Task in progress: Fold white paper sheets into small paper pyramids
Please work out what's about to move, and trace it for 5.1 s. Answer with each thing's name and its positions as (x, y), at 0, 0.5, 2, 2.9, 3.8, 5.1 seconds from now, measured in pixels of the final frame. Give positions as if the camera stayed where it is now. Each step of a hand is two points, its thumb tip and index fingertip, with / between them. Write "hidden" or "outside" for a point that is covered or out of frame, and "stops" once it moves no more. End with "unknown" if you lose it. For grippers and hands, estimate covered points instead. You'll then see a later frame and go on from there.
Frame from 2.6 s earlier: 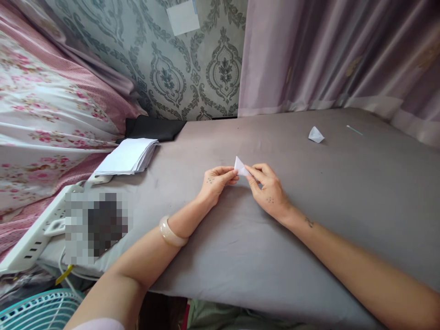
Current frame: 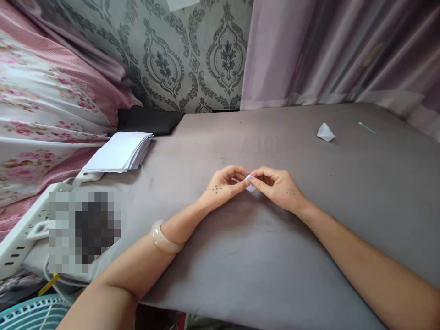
folded white paper pyramid: (250, 183) (246, 170) (250, 184) stops
left hand: (253, 182)/(249, 175) (245, 170)/(240, 170) (249, 191)/(247, 190) (245, 183)/(245, 186) (246, 183)/(241, 186) (242, 193)/(250, 189)
right hand: (248, 179)/(248, 181) (251, 171)/(249, 173) (255, 191)/(251, 189) (255, 184)/(254, 189) (254, 182)/(257, 191) (267, 193)/(252, 190)

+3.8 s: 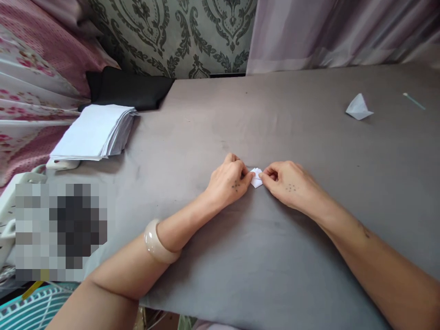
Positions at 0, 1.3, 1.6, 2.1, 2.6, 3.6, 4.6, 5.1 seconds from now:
folded white paper pyramid: (256, 177) (259, 179) (258, 180) (255, 178) (254, 179) (263, 168) (255, 173) (255, 171)
left hand: (252, 175)/(245, 177) (247, 189)/(256, 182) (243, 189)/(257, 179) (243, 194)/(250, 186) (251, 178)/(250, 176) (260, 174)/(256, 170) (252, 180)/(252, 181) (250, 175)/(251, 177)
right hand: (262, 175)/(265, 184) (278, 190)/(259, 184) (287, 179)/(267, 175) (274, 188)/(257, 180) (258, 176)/(256, 162) (263, 170)/(257, 169) (261, 182)/(254, 179) (263, 176)/(256, 179)

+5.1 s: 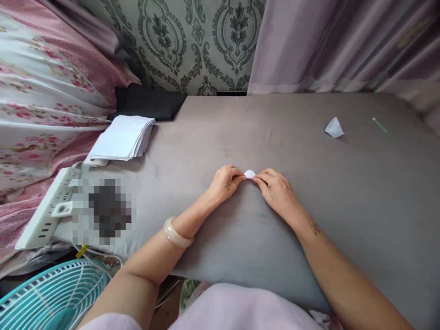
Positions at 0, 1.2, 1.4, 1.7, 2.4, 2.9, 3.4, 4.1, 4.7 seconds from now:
right hand: (255, 178)/(251, 180) (253, 175)/(259, 175) (252, 174)/(259, 175) (262, 181)/(255, 177) (247, 191)/(248, 174) (246, 193)/(247, 174) (248, 190)/(247, 175) (261, 178)/(254, 171) (255, 183)/(248, 179)

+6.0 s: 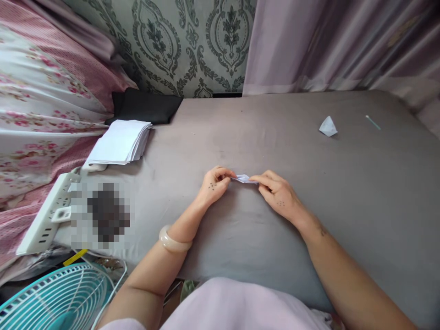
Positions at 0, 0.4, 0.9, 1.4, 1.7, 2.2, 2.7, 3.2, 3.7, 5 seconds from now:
folded white paper pyramid: (244, 179) (245, 179) (240, 176) (237, 176) (236, 175) (241, 182) (245, 191) (243, 192) (243, 191) (241, 185)
left hand: (228, 179)/(236, 178) (234, 178)/(239, 178) (234, 176)/(238, 172) (229, 175)/(235, 169) (228, 176)/(232, 168) (231, 183)/(242, 176) (241, 184)/(244, 173) (241, 182)/(244, 183) (242, 181)/(243, 183) (238, 184)/(241, 173)
right hand: (262, 186)/(248, 181) (261, 188)/(250, 186) (250, 189)/(242, 189) (243, 191)/(235, 186) (245, 186)/(237, 184) (247, 188)/(242, 193) (247, 184)/(240, 183) (248, 183)/(243, 183) (249, 181)/(242, 180) (246, 191)/(248, 197)

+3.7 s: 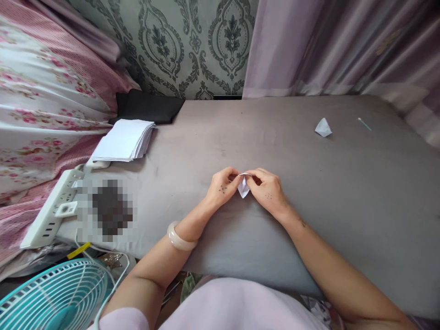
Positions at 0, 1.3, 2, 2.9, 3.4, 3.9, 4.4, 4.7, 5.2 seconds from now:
folded white paper pyramid: (243, 186) (242, 181) (235, 177) (310, 131) (310, 126) stops
left hand: (243, 177)/(243, 179) (239, 180)/(242, 170) (231, 168)/(232, 172) (231, 161)/(229, 167) (233, 162)/(230, 168) (234, 164)/(231, 170) stops
right hand: (249, 176)/(243, 176) (246, 186)/(248, 192) (242, 189)/(238, 191) (316, 140)/(308, 140) (313, 134)/(307, 134) (290, 158)/(285, 155) (318, 144)/(313, 141) (331, 136)/(327, 132) (337, 136)/(331, 133)

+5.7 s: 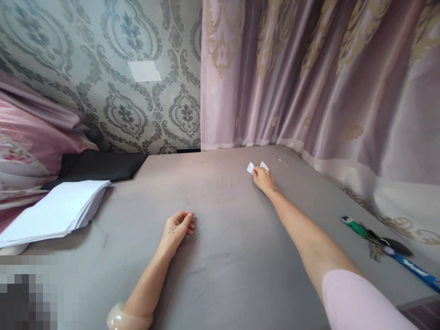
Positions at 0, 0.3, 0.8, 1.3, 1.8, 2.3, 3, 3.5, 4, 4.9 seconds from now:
folded white paper pyramid: (250, 168) (253, 168) (252, 168) (252, 168) (253, 169) (252, 168) (243, 174) stops
left hand: (196, 213)/(194, 218) (196, 213)/(195, 218) (197, 214)/(196, 218) (170, 217)/(172, 221) (170, 217)/(170, 221) (170, 215)/(170, 219) (169, 214)/(172, 219) (53, 214)/(58, 208) (69, 219)/(58, 219) (50, 222)/(60, 215)
right hand: (254, 173)/(252, 171) (257, 173)/(255, 173) (259, 185)/(254, 183) (241, 186)/(240, 184) (259, 174)/(258, 169) (258, 172)/(255, 171) (223, 204)/(224, 201) (206, 224)/(210, 213) stops

